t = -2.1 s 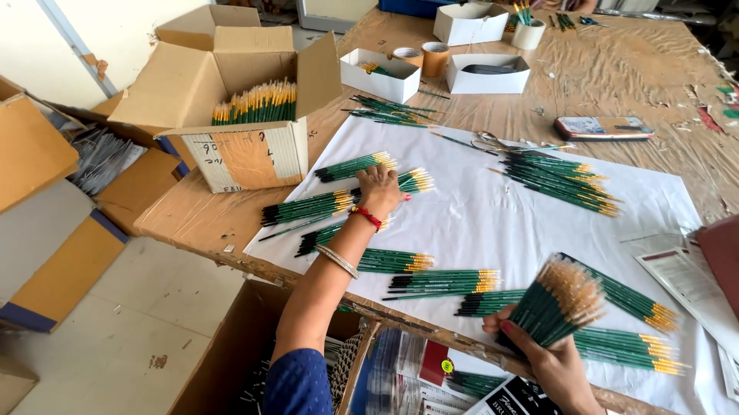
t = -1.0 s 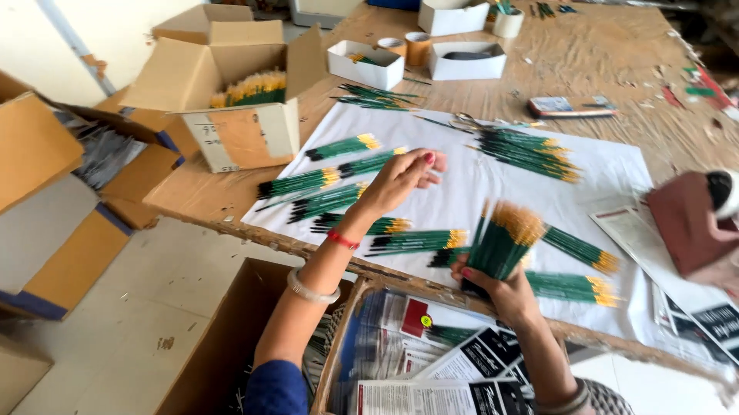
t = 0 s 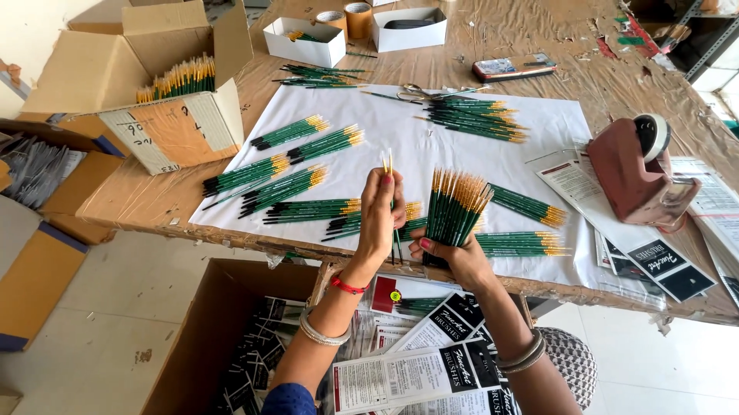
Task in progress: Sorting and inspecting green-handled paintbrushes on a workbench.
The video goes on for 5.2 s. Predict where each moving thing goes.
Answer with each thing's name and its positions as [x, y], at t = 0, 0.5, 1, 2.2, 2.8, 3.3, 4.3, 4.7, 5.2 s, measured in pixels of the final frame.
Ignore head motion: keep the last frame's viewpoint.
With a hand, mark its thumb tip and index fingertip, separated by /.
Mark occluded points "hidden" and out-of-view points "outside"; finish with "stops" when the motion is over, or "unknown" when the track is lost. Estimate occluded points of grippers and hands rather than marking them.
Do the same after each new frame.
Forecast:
large bundle of green paintbrushes: [453, 214] [451, 214] [452, 214] [457, 215] [458, 211] [454, 214] [484, 207] [483, 207] [446, 209]
small bunch of green paintbrushes: [391, 205] [401, 200] [407, 202] [407, 195] [409, 194] [406, 192] [365, 163] [368, 164] [360, 172]
left hand: [390, 178]/[401, 182] [430, 194]/[428, 201] [423, 194]/[432, 190] [440, 203]/[440, 200] [430, 197]/[426, 197] [440, 198]/[438, 197] [384, 173]/[364, 162] [380, 175]/[364, 160] [411, 178]/[425, 185]
right hand: [423, 242]/[417, 233] [420, 245]/[416, 231] [419, 246]/[416, 230] [424, 242]/[419, 230] [423, 241]/[417, 228] [424, 238]/[418, 225] [458, 219]/[449, 213] [452, 216]/[445, 218] [418, 242]/[414, 230]

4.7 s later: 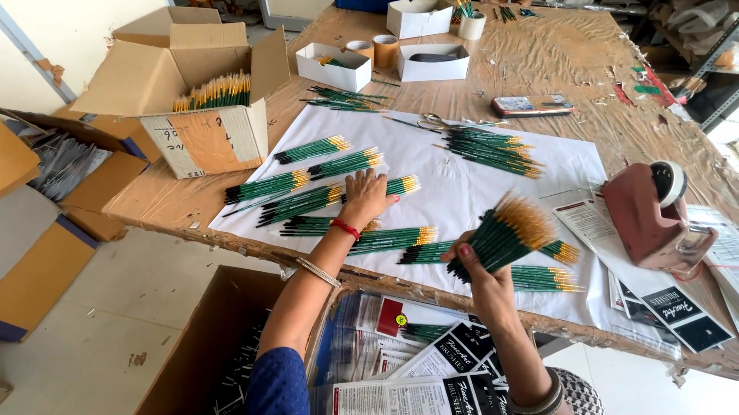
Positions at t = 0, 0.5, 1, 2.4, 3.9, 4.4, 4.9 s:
large bundle of green paintbrushes: [500, 240] [461, 238] [468, 242] [474, 241] [512, 249] [495, 254] [477, 247]
small bunch of green paintbrushes: hidden hidden hidden [421, 218] [456, 191] [481, 192] [496, 200]
left hand: [398, 199]/[383, 183] [431, 205]/[443, 213] [434, 205]/[446, 210] [430, 208]/[438, 203] [458, 214]/[437, 199] [452, 222]/[436, 197] [458, 204]/[448, 199]
right hand: [468, 246]/[462, 247] [432, 267]/[429, 256] [436, 264]/[428, 255] [436, 263]/[428, 250] [486, 254]/[478, 270] [474, 268]/[465, 263] [452, 274]/[445, 263]

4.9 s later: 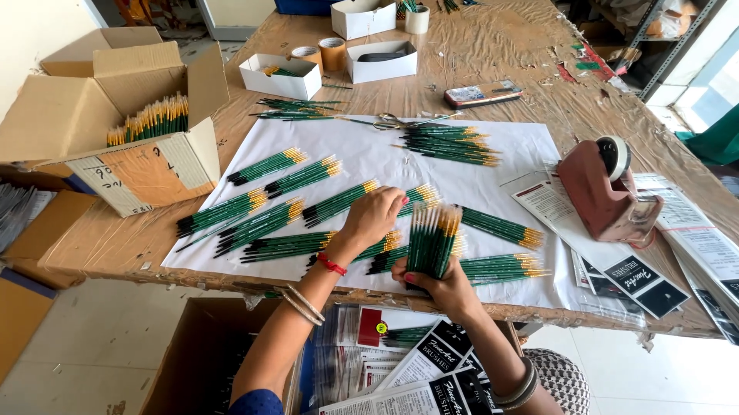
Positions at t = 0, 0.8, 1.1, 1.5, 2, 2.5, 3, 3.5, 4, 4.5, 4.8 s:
large bundle of green paintbrushes: [431, 246] [429, 241] [428, 241] [427, 243] [426, 241] [426, 239] [422, 235] [418, 232] [420, 233] stops
left hand: [409, 203]/[400, 198] [429, 231]/[433, 233] [426, 231]/[433, 232] [424, 229]/[430, 223] [417, 225]/[414, 232] [404, 220]/[402, 238] [421, 263]/[422, 252] [419, 257]/[423, 248] [425, 257]/[429, 248] [430, 263]/[431, 256] [429, 265]/[432, 258]

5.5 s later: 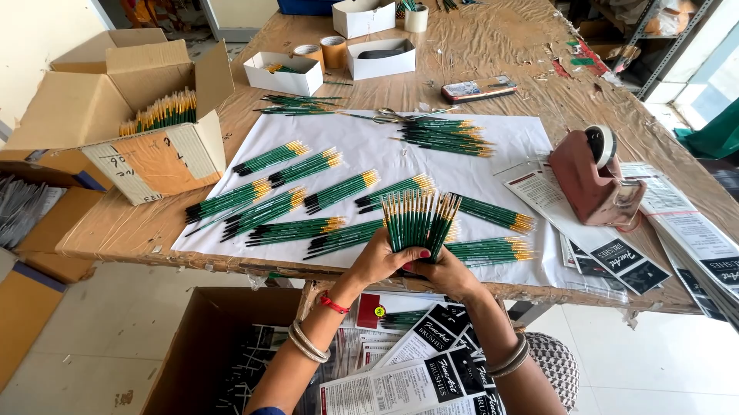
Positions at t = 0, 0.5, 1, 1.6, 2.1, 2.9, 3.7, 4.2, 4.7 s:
left hand: [428, 254]/[428, 244] [430, 256]/[429, 247] [434, 260]/[431, 248] [426, 250]/[427, 242] [431, 253]/[434, 240] [402, 217]/[397, 210] [407, 210]/[400, 212] [406, 212]/[402, 216] [405, 212]/[396, 219]

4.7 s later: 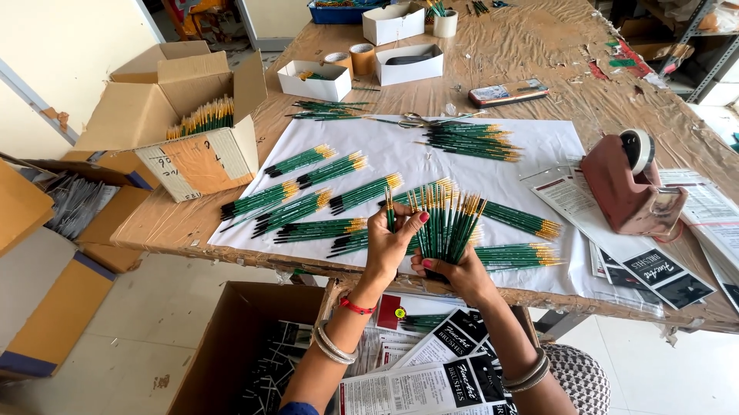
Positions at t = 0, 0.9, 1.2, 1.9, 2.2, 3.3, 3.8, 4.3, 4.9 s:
large bundle of green paintbrushes: [447, 233] [448, 232] [446, 236] [447, 264] [446, 269] [439, 263] [440, 262] [459, 241] [452, 235]
small bunch of green paintbrushes: [390, 216] [378, 214] [376, 216] [459, 129] [459, 117] [457, 130] [404, 107] [381, 172] [396, 222]
single green paintbrush: hidden [408, 244] [416, 235] [447, 192] [458, 177] [454, 183] [430, 200] [403, 218] [326, 124]
single green paintbrush: hidden [418, 230] [428, 212] [450, 170] [459, 154] [452, 166] hidden hidden hidden
left hand: [424, 214]/[415, 221] [404, 208]/[408, 210] [407, 207]/[405, 204] [478, 137]/[472, 132] [486, 125]/[480, 128] [485, 139]/[483, 138] [413, 103]/[405, 110] [416, 177]/[413, 182] [429, 220]/[423, 220]
right hand: [424, 261]/[419, 253] [425, 262]/[420, 254] [425, 263]/[419, 256] [427, 284]/[424, 279] [427, 286]/[423, 279] [426, 286]/[418, 277] [424, 285]/[418, 271] [432, 265]/[424, 260] [428, 265]/[420, 256]

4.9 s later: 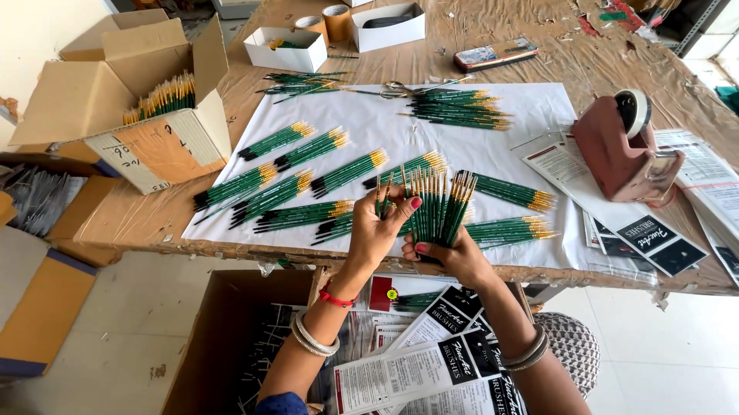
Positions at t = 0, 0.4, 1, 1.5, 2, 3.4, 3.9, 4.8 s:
large bundle of green paintbrushes: [440, 214] [445, 214] [450, 213] [449, 212] [455, 213] [629, 190] [617, 185] [420, 207]
small bunch of green paintbrushes: [383, 205] [383, 210] [388, 207] [393, 207] [394, 211] [491, 151] stops
left hand: [417, 201]/[410, 201] [381, 185]/[393, 192] [390, 185]/[404, 191] [405, 186]/[415, 181] [402, 192]/[416, 198] [502, 166]/[484, 140] [504, 136]/[484, 132] [407, 218]/[423, 207]
right hand: [418, 246]/[409, 237] [419, 247]/[408, 233] [419, 247]/[407, 232] [419, 242]/[410, 236] [423, 239]/[412, 233] [626, 215]/[584, 218] [614, 209]/[589, 231] [415, 226]/[401, 214]

